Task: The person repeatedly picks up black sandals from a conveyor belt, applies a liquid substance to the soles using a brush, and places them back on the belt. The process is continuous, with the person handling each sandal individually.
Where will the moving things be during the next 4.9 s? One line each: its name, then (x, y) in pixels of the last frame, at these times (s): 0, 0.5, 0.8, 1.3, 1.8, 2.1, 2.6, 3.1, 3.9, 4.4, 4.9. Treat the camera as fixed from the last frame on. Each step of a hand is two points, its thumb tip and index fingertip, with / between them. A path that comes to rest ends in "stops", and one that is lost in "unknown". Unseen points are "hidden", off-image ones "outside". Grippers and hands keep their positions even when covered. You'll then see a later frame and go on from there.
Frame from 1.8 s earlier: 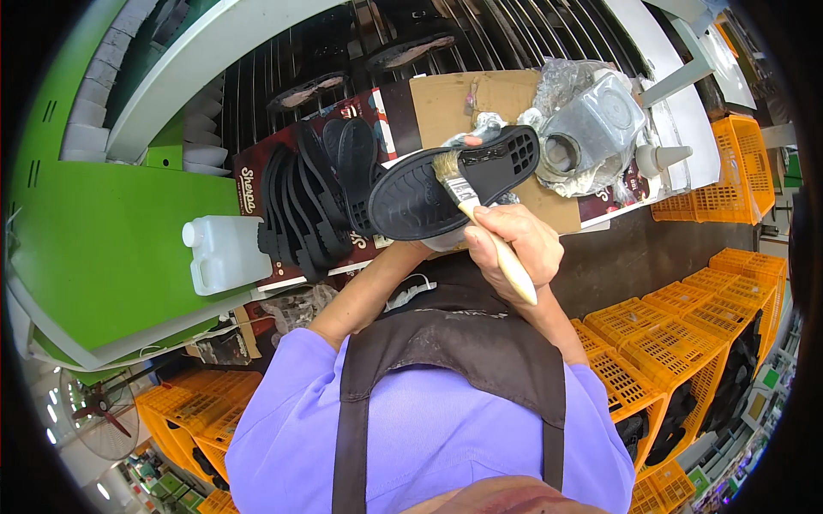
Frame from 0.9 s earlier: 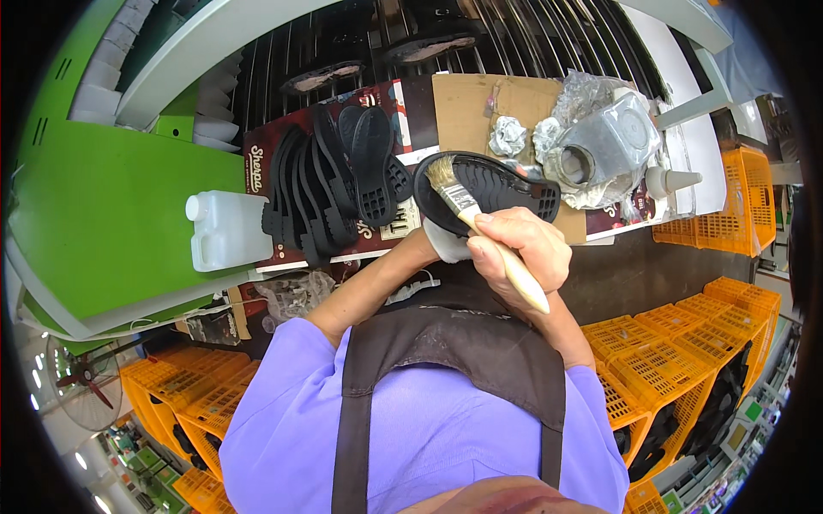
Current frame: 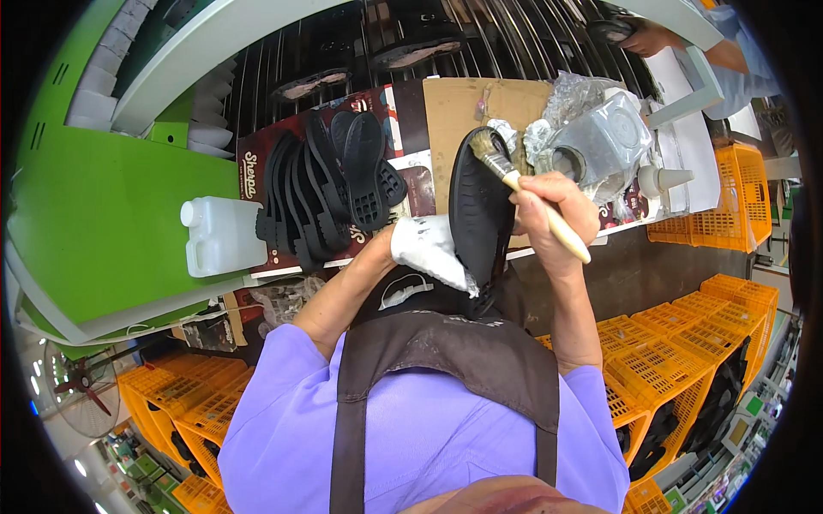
wooden-handled brush: (527, 193) (538, 180) (532, 184) (511, 199) (484, 217) (470, 228) (461, 246) (459, 249) (457, 246) (512, 230) (476, 248)
black rubber sole: (481, 216) (470, 211) (458, 213) (449, 210) (444, 193) (435, 182) (431, 179) (439, 208) (445, 242) (438, 231) (446, 210)
left hand: (469, 289)/(492, 255) (444, 245)/(471, 235) (432, 231)/(462, 240) (408, 205)/(445, 213) (403, 165)/(447, 165) (398, 156)/(438, 150) (395, 153)/(435, 150) (421, 178)/(454, 176) (440, 248)/(463, 220) (427, 198)/(453, 211) (404, 169)/(448, 175)
right hand: (514, 190)/(525, 184) (525, 169)/(531, 165) (517, 174)/(523, 169) (496, 197)/(503, 190) (468, 219)/(478, 209) (453, 231)/(463, 221) (445, 254)/(454, 240) (450, 266)/(455, 248) (470, 268)/(454, 254) (519, 245)/(504, 237) (484, 278)/(469, 264)

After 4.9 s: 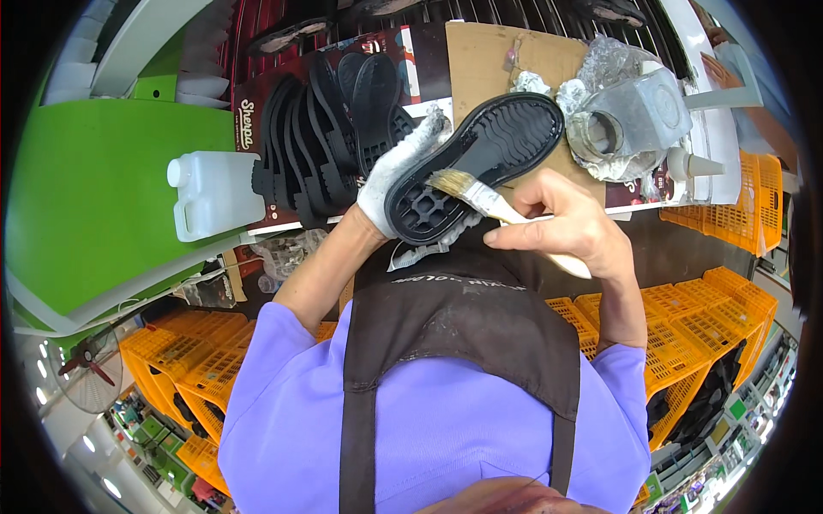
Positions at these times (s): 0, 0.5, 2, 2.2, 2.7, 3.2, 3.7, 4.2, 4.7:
wooden-handled brush: (508, 216) (557, 169) (524, 164) (537, 147) (545, 145) (543, 139) (516, 184) (524, 165) (544, 141)
black rubber sole: (472, 167) (474, 180) (459, 157) (458, 164) (455, 170) (456, 159) (450, 151) (446, 172) (459, 173)
left hand: (426, 117)/(476, 127) (433, 137)/(490, 160) (411, 133)/(469, 148) (415, 139)/(469, 148) (417, 149)/(463, 163) (423, 150)/(464, 160) (418, 146)/(458, 150) (406, 144)/(454, 150) (438, 175)/(465, 177)
right hand: (513, 251)/(500, 235) (545, 183)/(537, 165) (515, 175)/(506, 162) (532, 160)/(521, 136) (534, 149)/(531, 133) (529, 144)/(525, 131) (501, 183)/(495, 171) (521, 178)/(509, 168) (526, 132)/(526, 125)

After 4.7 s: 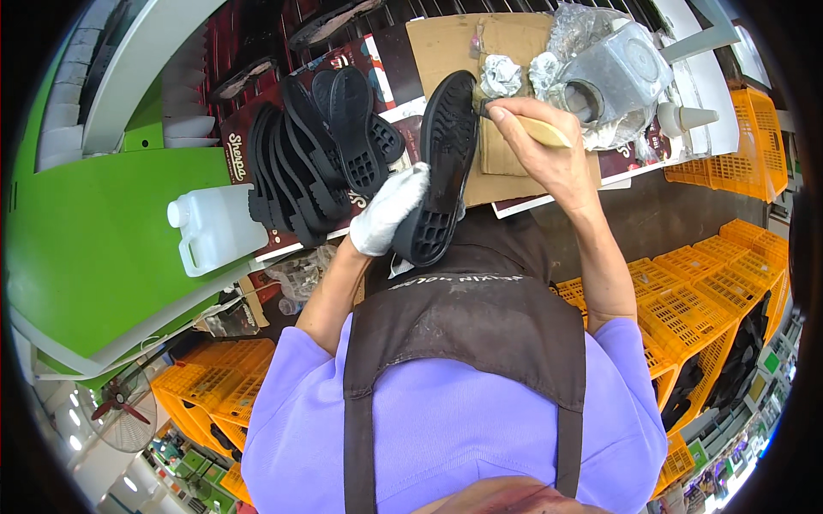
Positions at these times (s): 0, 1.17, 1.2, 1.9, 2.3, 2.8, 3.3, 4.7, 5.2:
wooden-handled brush: (517, 121) (519, 156) (519, 155) (522, 172) (511, 198) (541, 131) (477, 172) (600, 155) (572, 141)
black rubber sole: (441, 170) (358, 172) (358, 181) (427, 216) (424, 197) (408, 127) (421, 141) hidden hidden
left hand: (418, 175)/(449, 172) (433, 180)/(421, 130) (429, 176)/(421, 135) (427, 154)/(434, 138) (424, 139)/(432, 123) (342, 117)/(421, 117) (370, 129)/(427, 121) (506, 59)/(508, 48) (389, 136)/(334, 121)
right hand: (497, 116)/(497, 109) (492, 155)/(499, 162) (491, 150)/(501, 161) (480, 158)/(492, 186) (490, 167)/(484, 208) (541, 128)/(523, 121) (476, 186)/(455, 167) (634, 163)/(597, 139) (606, 142)/(573, 137)

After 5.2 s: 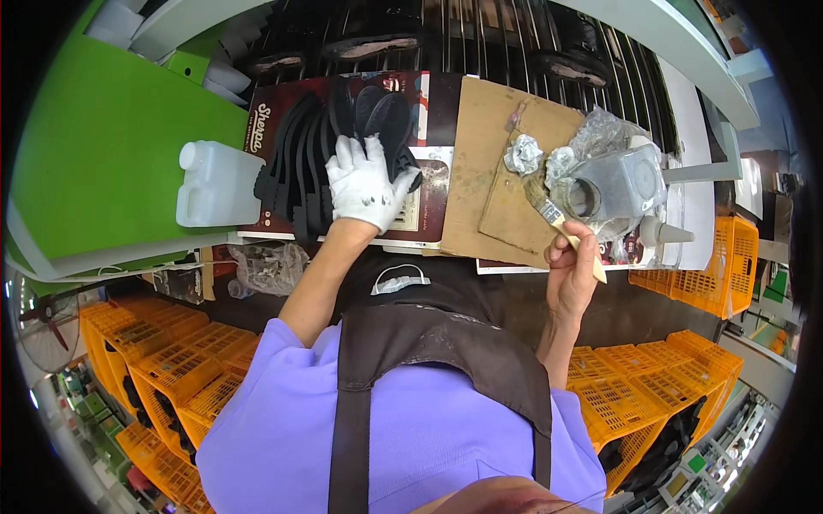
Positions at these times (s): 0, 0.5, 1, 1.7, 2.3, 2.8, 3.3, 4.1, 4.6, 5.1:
wooden-handled brush: (566, 229) (611, 245) (597, 211) (607, 229) (618, 237) (577, 234) (552, 224) (520, 229) (509, 235) (503, 236)
black rubber sole: (388, 139) (401, 132) (395, 147) (474, 164) (458, 146) (467, 164) (471, 178) (474, 187) (481, 194) (487, 200)
left hand: (412, 170)/(370, 136) (399, 162)/(356, 116) (354, 137)/(388, 153) (470, 206)/(476, 158) (500, 192)/(483, 128) (519, 207)/(516, 147) (508, 217)/(509, 172) (498, 216)/(488, 153) (495, 219)/(495, 163) (496, 228)/(500, 195)
right hand: (593, 237)/(567, 225) (608, 235)/(608, 229) (588, 202)/(591, 205) (599, 225)/(600, 219) (617, 236)/(614, 229) (557, 257)/(582, 224) (520, 233)/(554, 205) (493, 234)/(521, 211) (487, 239)/(509, 218) (486, 241)/(501, 218)

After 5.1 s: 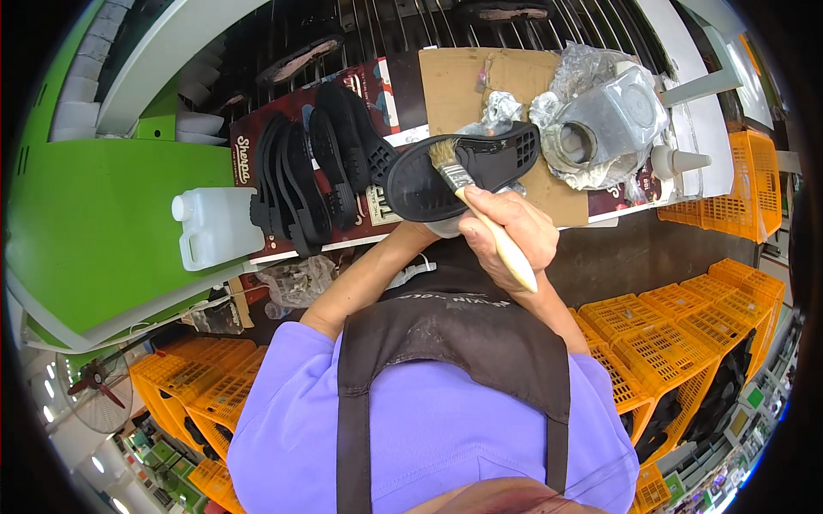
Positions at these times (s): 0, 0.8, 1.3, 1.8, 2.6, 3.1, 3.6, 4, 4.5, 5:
wooden-handled brush: (478, 209) (479, 213) (496, 199) (532, 157) (520, 161) (498, 185) (475, 208) (462, 231) (469, 246) (465, 241)
black rubber sole: (463, 172) (478, 180) (474, 199) (487, 196) (462, 199) (446, 186) (430, 169) (419, 162) (433, 183) (442, 212)
left hand: (486, 198)/(484, 162) (493, 234)/(495, 225) (498, 252)/(514, 224) (479, 263)/(496, 233) (447, 217)/(475, 207) (412, 174)/(462, 188) (383, 146)/(441, 141) (377, 142)/(434, 136) (403, 145)/(439, 138) (436, 174)/(469, 180)
right hand: (459, 219)/(472, 190) (455, 227)/(467, 195) (482, 208)/(483, 187) (523, 153)/(516, 141) (512, 158)/(502, 146) (485, 183)/(477, 172) (461, 211)/(456, 200) (450, 237)/(445, 224) (463, 255)/(451, 235) (465, 258)/(450, 244)

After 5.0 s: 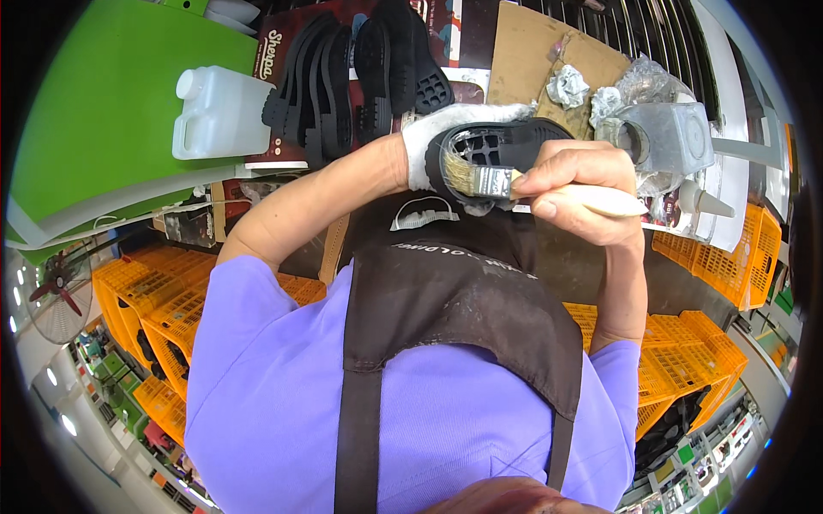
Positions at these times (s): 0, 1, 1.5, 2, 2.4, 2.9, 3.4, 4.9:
wooden-handled brush: (540, 190) (575, 189) (562, 196) (603, 155) (594, 140) (540, 171) (580, 140) (581, 85)
black rubber sole: (499, 157) (482, 170) (515, 140) (510, 151) (514, 142) (498, 125) (493, 136) (495, 121)
left hand: (506, 116)/(537, 134) (492, 124)/(508, 155) (483, 80)/(533, 122) (482, 93)/(528, 142) (497, 120)/(521, 147) (456, 80)/(509, 97) (464, 94)/(513, 128) (475, 118)/(498, 128)
right hand: (533, 209)/(523, 188) (575, 208)/(559, 199) (565, 222)/(553, 202) (592, 155)/(589, 137) (579, 128)/(580, 114) (537, 183)/(525, 161) (564, 136)/(564, 120) (568, 74)/(556, 83)

